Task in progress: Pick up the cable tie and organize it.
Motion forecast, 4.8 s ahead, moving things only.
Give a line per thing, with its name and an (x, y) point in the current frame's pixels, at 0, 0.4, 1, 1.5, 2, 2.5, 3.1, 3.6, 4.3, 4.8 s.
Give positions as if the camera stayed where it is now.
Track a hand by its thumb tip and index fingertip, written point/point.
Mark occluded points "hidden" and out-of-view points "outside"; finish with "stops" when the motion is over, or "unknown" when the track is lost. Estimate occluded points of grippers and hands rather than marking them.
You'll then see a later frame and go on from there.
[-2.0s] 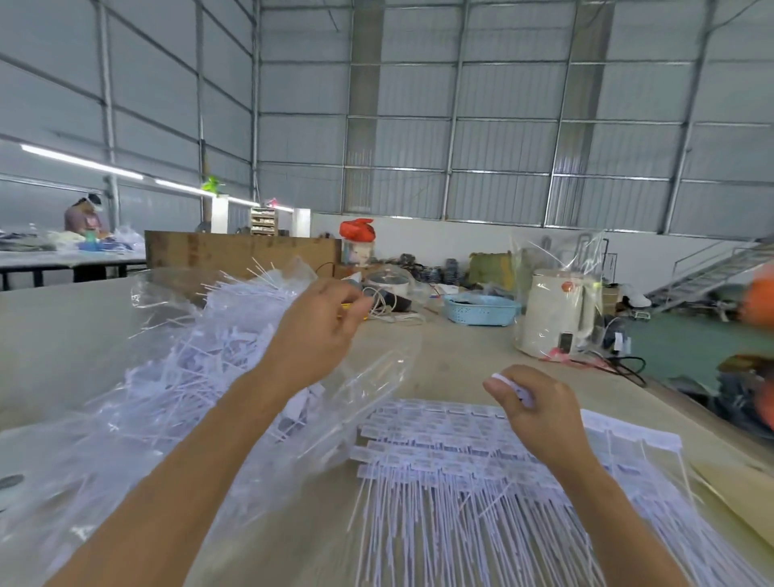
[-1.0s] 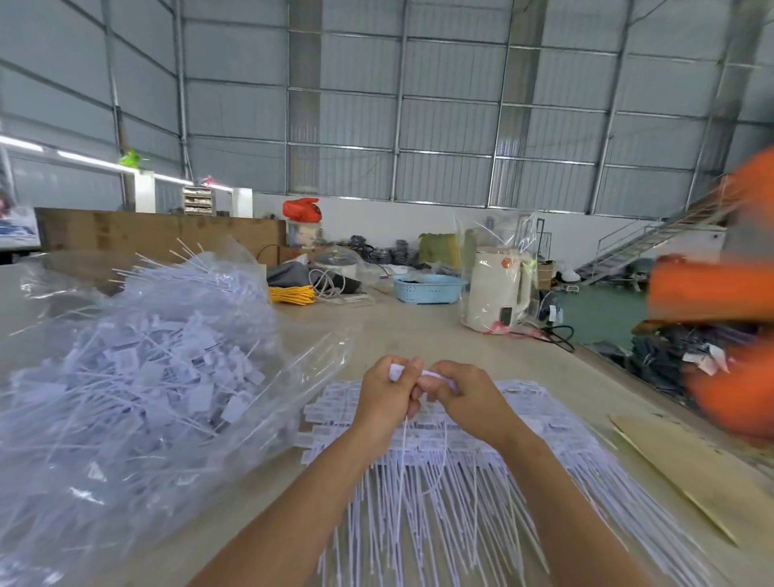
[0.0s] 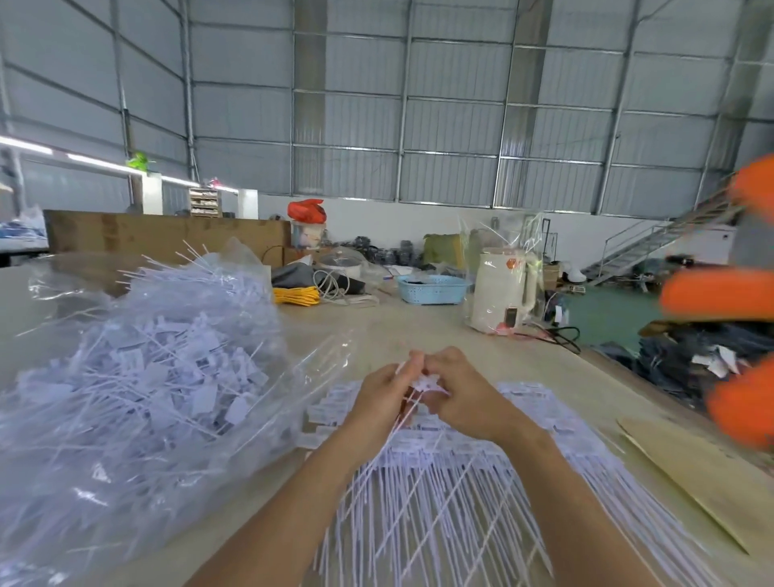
strip of white cable ties: (441, 390) (441, 394) (507, 371) (512, 385) (487, 376) (466, 388) (452, 401) (502, 338) (451, 402) (446, 396)
white tagged cable ties: hidden hidden (369, 379) (239, 254) hidden hidden hidden hidden hidden hidden
white tagged cable ties: hidden hidden hidden hidden hidden hidden hidden (355, 386) (418, 392) (406, 381)
left hand: (420, 352)/(430, 384) (424, 373)/(416, 392) (391, 373)/(386, 390) (252, 252)/(260, 250) (321, 286)/(330, 291) (450, 364)/(448, 395) (433, 377)/(428, 402) (375, 379)/(367, 391) (442, 383)/(442, 406) (433, 377)/(427, 392)
right hand: (426, 391)/(405, 365) (419, 392)/(440, 410) (440, 327)/(454, 354) (471, 350)/(480, 375) (451, 356)/(454, 379) (443, 384)/(444, 342) (437, 400)/(445, 420) (466, 320)/(477, 347) (422, 411)/(425, 366) (431, 397)/(450, 417)

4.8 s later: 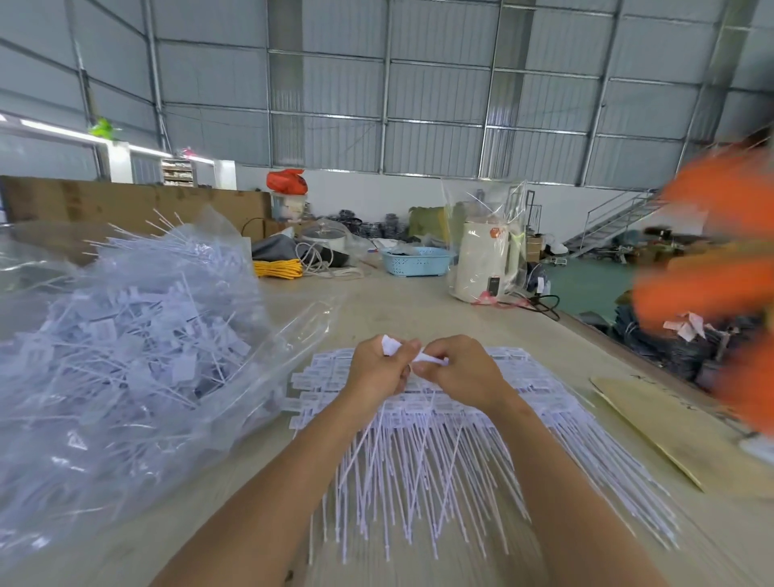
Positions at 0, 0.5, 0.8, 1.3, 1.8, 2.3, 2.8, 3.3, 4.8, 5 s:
strip of white cable ties: (429, 359) (478, 334) (463, 335) (489, 319) (443, 335) (438, 345) (519, 317) (455, 311) hidden hidden
white tagged cable ties: (389, 346) (399, 248) (230, 276) hidden hidden hidden hidden hidden hidden hidden
white tagged cable tie: hidden hidden hidden hidden hidden hidden (374, 339) (441, 343) hidden hidden
left hand: (416, 341)/(410, 356) (425, 247)/(427, 258) (235, 290)/(248, 296) (329, 242)/(338, 239) (426, 331)/(432, 353) (429, 325)/(429, 355) (378, 331)/(384, 347) (454, 334)/(472, 343) (367, 385)/(368, 387) (359, 375)/(368, 374)
right hand: (414, 361)/(433, 379) (461, 329)/(488, 347) (445, 327)/(467, 352) (468, 312)/(483, 337) (436, 349)/(441, 323) (430, 337)/(436, 362) (526, 266)/(515, 285) (461, 291)/(453, 281) (434, 385)/(434, 382) (440, 382)/(436, 383)

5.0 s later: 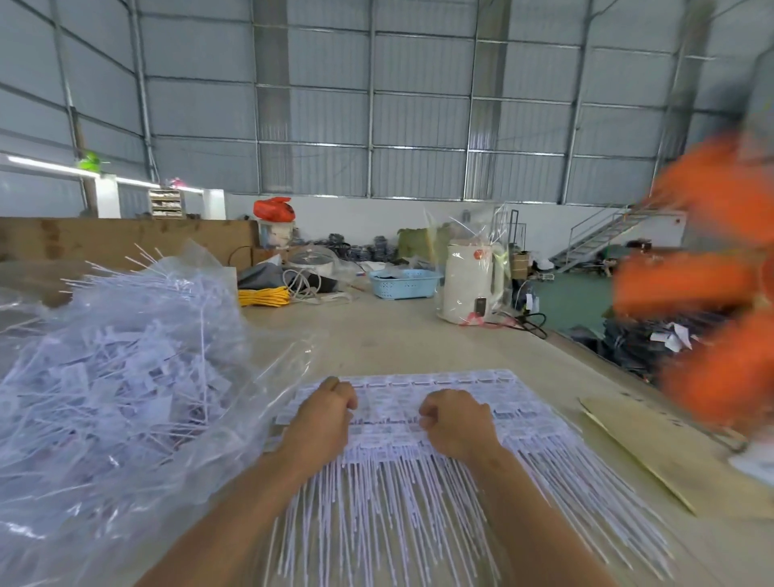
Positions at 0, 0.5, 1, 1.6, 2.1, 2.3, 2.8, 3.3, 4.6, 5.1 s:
strip of white cable ties: (411, 420) (417, 420) (429, 406) (439, 343) (459, 391) (454, 390) (472, 378) (465, 375) (496, 354) (525, 353)
white tagged cable ties: hidden hidden hidden hidden hidden hidden hidden hidden (361, 364) (203, 150)
left hand: (342, 407)/(352, 406) (327, 366)/(328, 363) (315, 371)/(318, 365) (335, 343)/(331, 353) (360, 369)/(365, 375) (372, 363)/(377, 379) (369, 367)/(360, 386) (352, 378)/(351, 396) (371, 343)/(375, 367) (258, 128)/(247, 149)
right hand: (425, 411)/(422, 411) (426, 408)/(436, 415) (447, 401)/(435, 387) (455, 346)/(448, 356) (387, 375)/(388, 346) (383, 381)/(388, 394) (378, 404)/(392, 408) (378, 377)/(393, 392) (394, 346)/(403, 362) (416, 323)/(422, 341)

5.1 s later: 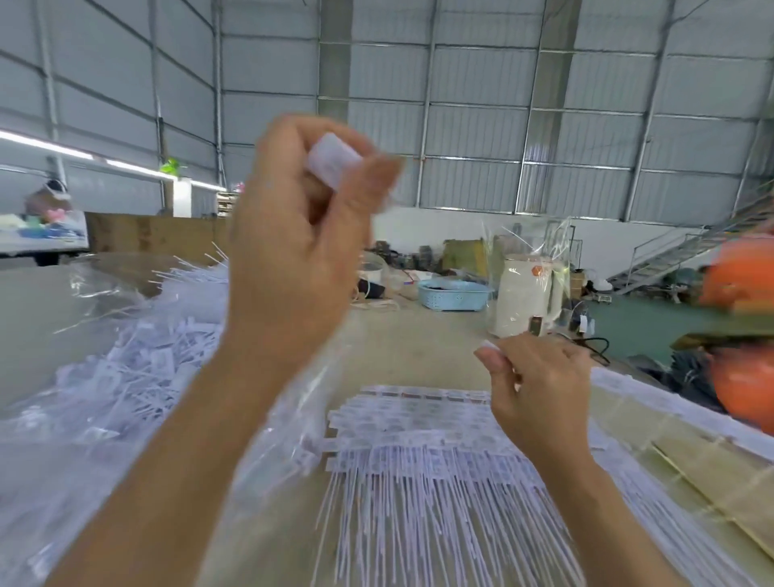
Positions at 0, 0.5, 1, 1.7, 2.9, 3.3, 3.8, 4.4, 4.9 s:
strip of white cable ties: (611, 382) (589, 380) (642, 356) (513, 437) (523, 424) (565, 444) (531, 453) (546, 408) (565, 439)
white tagged cable ties: hidden hidden hidden (405, 408) (390, 407) (418, 419) (408, 401) (368, 400) (295, 215)
left hand: (391, 143)/(373, 162) (309, 302)/(285, 327) (407, 420)/(412, 429) (370, 367)/(417, 401) (403, 399)/(399, 422) (413, 375)/(442, 409) (422, 387)/(437, 407) (386, 383)/(395, 399) (338, 187)/(333, 235)
right hand: (490, 339)/(494, 359) (464, 352)/(467, 367) (483, 297)/(503, 327) (388, 403)/(401, 412) (423, 420)/(420, 418) (424, 394)/(430, 400) (430, 415)/(439, 432) (434, 354)/(449, 382) (450, 372)/(463, 396)

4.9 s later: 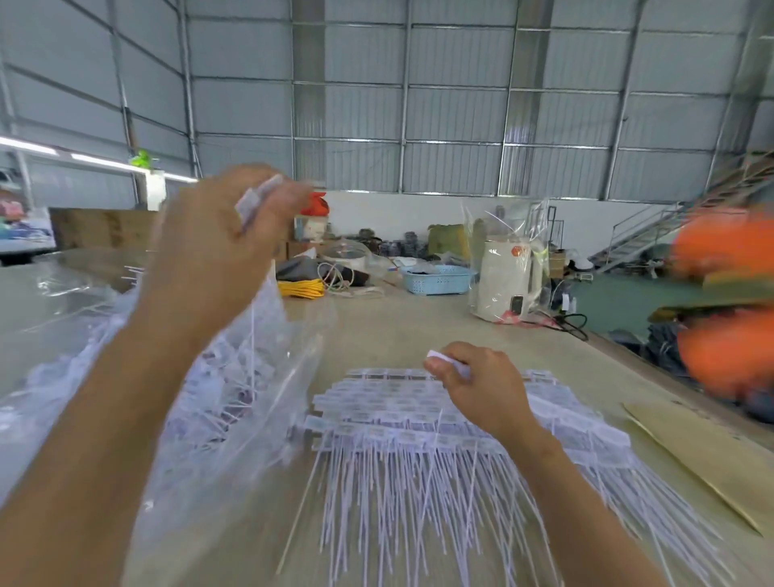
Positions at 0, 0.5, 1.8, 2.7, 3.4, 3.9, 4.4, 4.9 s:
strip of white cable ties: (538, 409) (503, 407) (534, 386) (491, 404) (528, 391) (508, 388) (486, 373) (484, 385)
white tagged cable ties: hidden hidden (357, 385) (395, 373) (282, 224) hidden hidden hidden
left hand: (299, 170)/(298, 219) (331, 247)/(323, 261) (373, 372)/(380, 391) (417, 363)/(418, 388) (318, 214)/(276, 249) (328, 269)/(319, 282) (456, 349)/(460, 373) (449, 350)/(447, 376)
right hand: (428, 353)/(442, 375) (429, 367)/(424, 381) (437, 338)/(452, 360) (419, 387)/(440, 403) (458, 350)/(471, 369) (451, 356)/(453, 363) (452, 366)/(460, 347) (445, 375)/(456, 400)

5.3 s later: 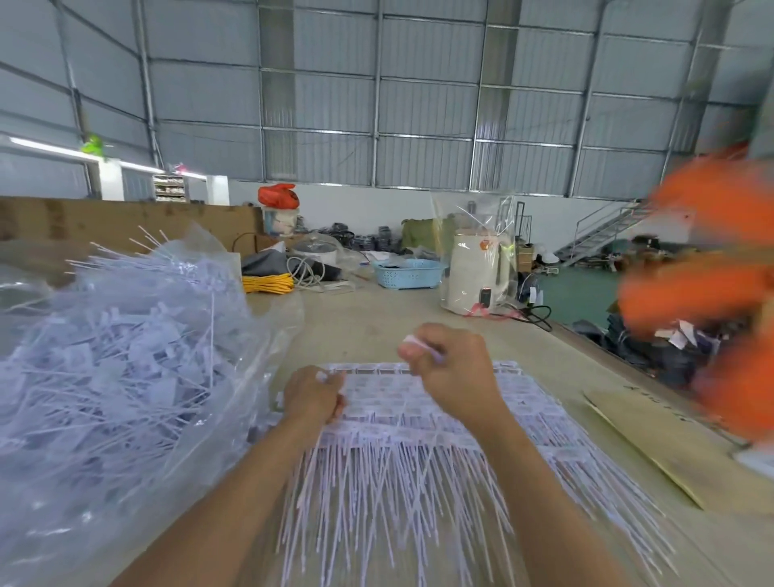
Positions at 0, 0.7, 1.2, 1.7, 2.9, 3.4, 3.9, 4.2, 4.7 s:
strip of white cable ties: (445, 363) (420, 377) (420, 381) (450, 368) (430, 374) (417, 394) (424, 381) (464, 318) (421, 355)
white tagged cable ties: (323, 378) (377, 361) (369, 361) (402, 207) hidden hidden hidden hidden hidden
white tagged cable ties: hidden hidden hidden hidden hidden hidden hidden (338, 368) (402, 403)
left hand: (342, 368)/(340, 388) (395, 352)/(401, 370) (380, 356)/(378, 381) (412, 213)/(432, 225) (415, 356)/(419, 384) (406, 372)/(402, 412) (410, 366)/(406, 379) (356, 352)/(361, 373) (436, 373)/(447, 379)
right hand: (400, 342)/(411, 366) (399, 378)/(412, 396) (388, 364)/(415, 384) (425, 355)/(444, 380) (420, 381)/(421, 386) (413, 392)/(408, 399) (418, 382)/(432, 401) (432, 316)/(442, 341) (418, 346)/(408, 348)

